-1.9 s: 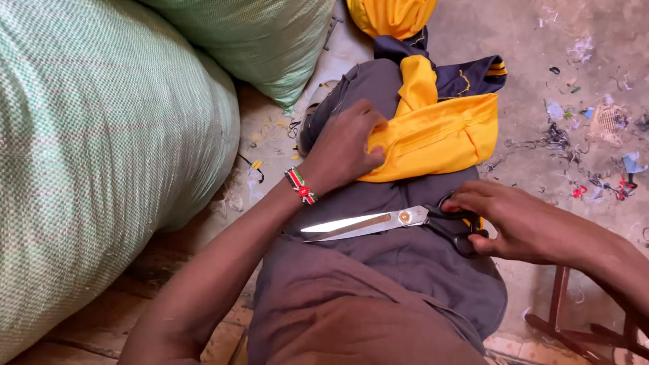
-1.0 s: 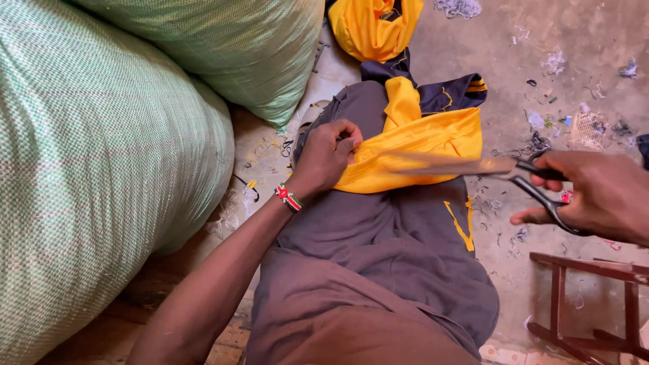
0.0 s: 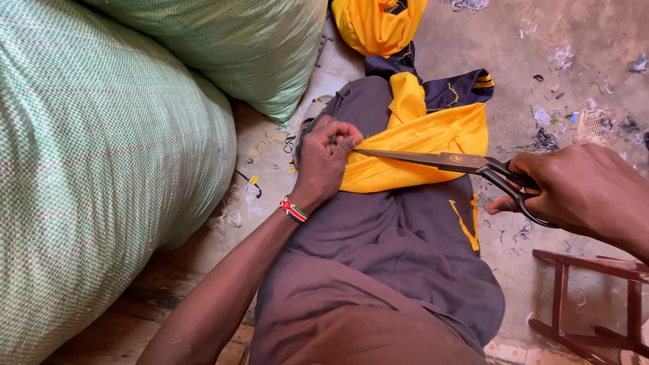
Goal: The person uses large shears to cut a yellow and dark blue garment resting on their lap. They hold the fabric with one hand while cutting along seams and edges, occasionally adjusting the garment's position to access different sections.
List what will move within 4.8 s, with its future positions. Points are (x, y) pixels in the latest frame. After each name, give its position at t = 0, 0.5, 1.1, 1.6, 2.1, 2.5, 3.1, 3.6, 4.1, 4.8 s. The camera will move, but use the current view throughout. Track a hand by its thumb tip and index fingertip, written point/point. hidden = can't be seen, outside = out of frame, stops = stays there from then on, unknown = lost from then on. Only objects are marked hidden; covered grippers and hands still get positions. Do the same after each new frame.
large black-handled shears: (456, 160) (481, 140) (498, 125) (466, 69) (528, 119) (462, 144) (459, 146) (461, 147) (487, 166) (469, 150)
yellow and dark blue garment: (421, 140) (415, 146) (415, 146) (414, 140) (415, 139) (409, 142) (412, 140) (412, 143) (415, 144) (413, 151)
left hand: (355, 141)/(358, 144) (310, 129)/(305, 115) (298, 113)/(286, 102) (356, 150)/(354, 146) (310, 144)/(316, 132) (345, 138)/(368, 117) (356, 135)/(367, 127) (365, 134)/(367, 133) (360, 139)/(364, 141) (357, 135)/(359, 137)
right hand: (497, 211)/(535, 196) (507, 200)/(543, 171) (498, 177)/(536, 173) (490, 124)/(490, 114) (516, 177)/(529, 168) (476, 194)/(486, 184) (480, 198)/(482, 183) (479, 199)/(483, 182) (510, 227)/(549, 212) (505, 208)/(547, 189)

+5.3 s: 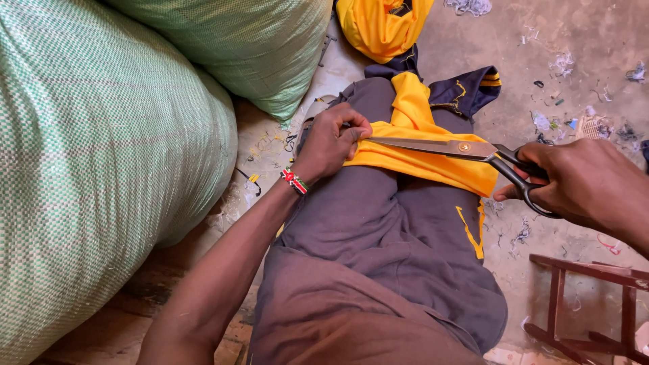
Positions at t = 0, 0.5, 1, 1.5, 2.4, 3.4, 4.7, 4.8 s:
large black-handled shears: (464, 148) (458, 153) (472, 152) (468, 157) (430, 153) (355, 105) (472, 143) (454, 141)
yellow and dark blue garment: (419, 152) (418, 147) (416, 150) (418, 144) (417, 141) (414, 125) (411, 128) (392, 126)
left hand: (363, 134)/(364, 137) (360, 132)/(364, 135) (359, 129)/(360, 130) (355, 140)/(374, 120) (347, 151)/(357, 150) (344, 145)/(332, 123) (321, 122)/(318, 103) (374, 157)/(380, 150)
right hand: (507, 199)/(543, 187) (491, 206)/(537, 190) (493, 214)/(540, 191) (491, 219)/(545, 203) (449, 203)/(497, 174) (368, 161)/(394, 143) (453, 194)/(474, 191) (443, 193)/(462, 191)

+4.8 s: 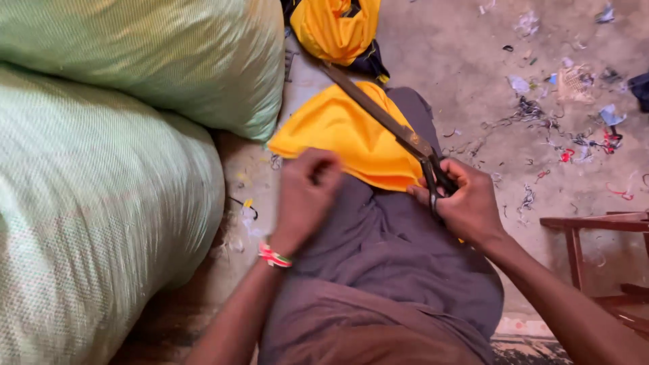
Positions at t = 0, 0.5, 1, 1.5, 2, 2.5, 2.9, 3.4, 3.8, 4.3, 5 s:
large black-handled shears: (412, 139) (424, 117) (488, 182) (483, 185) (484, 187) (485, 189) (481, 184) (488, 190) (463, 182) (463, 183) (456, 182)
yellow and dark blue garment: (350, 137) (355, 132) (362, 124) (360, 123) (360, 122) (356, 123) (355, 120) (355, 118) (351, 118) stops
left hand: (336, 172)/(339, 163) (427, 164)/(415, 150) (421, 173)/(416, 154) (419, 176)/(421, 163) (409, 175)/(405, 156) (403, 176)/(404, 159) (408, 174)/(402, 154) (403, 172)/(388, 131) (404, 177)/(389, 138) (406, 179)/(389, 139) (407, 181)/(399, 151)
right hand: (412, 192)/(430, 187) (418, 181)/(433, 167) (489, 237)/(517, 230) (490, 242)/(524, 225) (494, 246)/(525, 229) (491, 246)/(524, 227) (489, 241)/(519, 220) (493, 247)/(521, 226) (471, 243)/(502, 218) (469, 247)/(509, 225) (461, 241)/(494, 223)

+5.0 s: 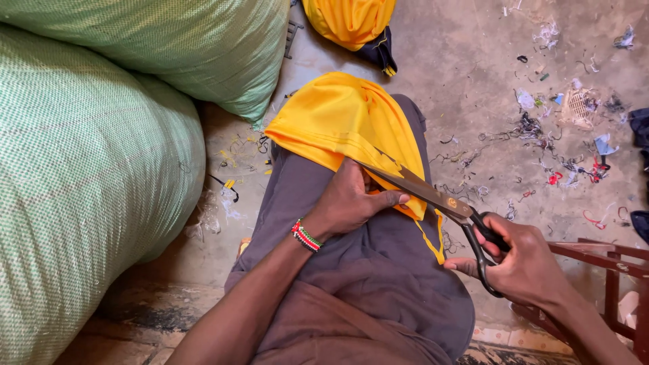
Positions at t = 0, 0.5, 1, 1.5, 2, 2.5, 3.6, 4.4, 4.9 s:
large black-handled shears: (452, 205) (452, 203) (441, 207) (456, 214) (457, 206) (459, 214) (468, 231) (453, 218) (463, 216)
yellow and dark blue garment: (347, 125) (345, 124) (349, 121) (346, 120) (346, 113) (348, 117) (365, 114) stops
left hand: (400, 201)/(396, 166) (399, 201)/(394, 173) (382, 198)/(380, 164) (383, 191)/(377, 141) (390, 186)/(383, 127) (387, 181)/(388, 141) (387, 175)/(387, 133) (391, 175)/(381, 114) (395, 168)/(383, 104)
right hand: (447, 269)/(484, 256) (451, 261)/(495, 260) (434, 270)/(476, 250) (447, 280)/(494, 268) (448, 273)/(490, 265) (453, 279)/(493, 270) (455, 293)/(494, 291) (441, 277)/(480, 274) (448, 273)/(490, 273)

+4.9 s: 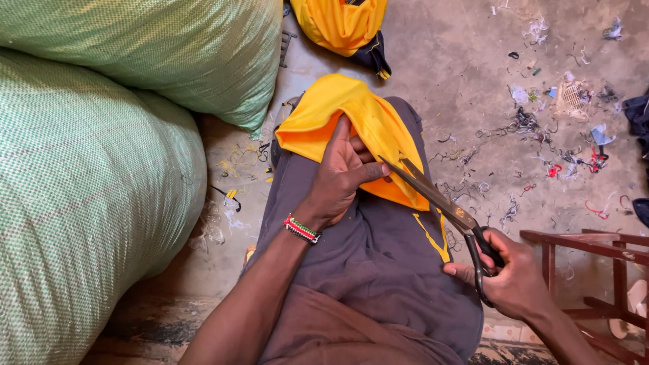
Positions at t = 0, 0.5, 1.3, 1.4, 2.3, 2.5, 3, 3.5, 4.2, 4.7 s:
large black-handled shears: (458, 214) (451, 206) (446, 205) (445, 202) (442, 195) (448, 201) (446, 199) (443, 194) (436, 186) (435, 186)
left hand: (387, 171)/(371, 110) (398, 178)/(386, 115) (397, 183)/(387, 122) (398, 186)/(389, 124) (396, 186)/(393, 134) (392, 163)/(393, 147) (391, 175)/(387, 149) (392, 176)/(384, 151) (393, 182)/(386, 156) (393, 186)/(385, 158)
right hand: (448, 271)/(489, 269) (439, 264)/(478, 262) (437, 261)/(468, 262) (434, 260)/(469, 260) (436, 253)/(464, 257) (442, 255)/(470, 263) (437, 260)/(474, 253) (436, 251)/(473, 255) (430, 251)/(473, 242) (429, 251)/(470, 243)

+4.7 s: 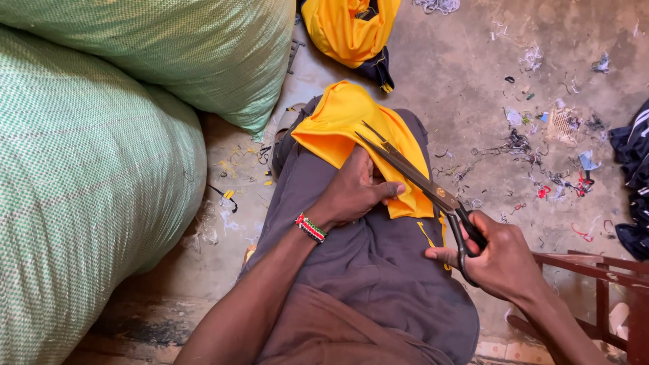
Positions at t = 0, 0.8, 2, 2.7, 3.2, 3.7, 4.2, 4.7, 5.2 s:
large black-handled shears: (440, 195) (448, 143) (471, 159) (453, 185) (457, 191) (455, 200) (428, 196) (403, 190) (411, 145)
yellow and dark blue garment: (361, 131) (372, 138) (368, 159) (362, 159) (366, 159) (365, 161) (359, 163) (375, 155) (367, 161)
left hand: (401, 191)/(394, 163) (398, 203)/(406, 171) (273, 143)/(290, 134) (326, 162)/(328, 162) (329, 166)/(330, 163) (337, 168)/(338, 165) (335, 181)/(337, 172) (347, 176)/(346, 174) (329, 162)/(326, 164)
right hand: (431, 257)/(472, 252) (429, 205)/(446, 201) (439, 209)/(452, 200) (459, 240)/(496, 232) (468, 244)/(506, 240) (465, 254)/(504, 254) (456, 235)/(485, 222) (467, 226)/(464, 210) (402, 209)/(422, 201)

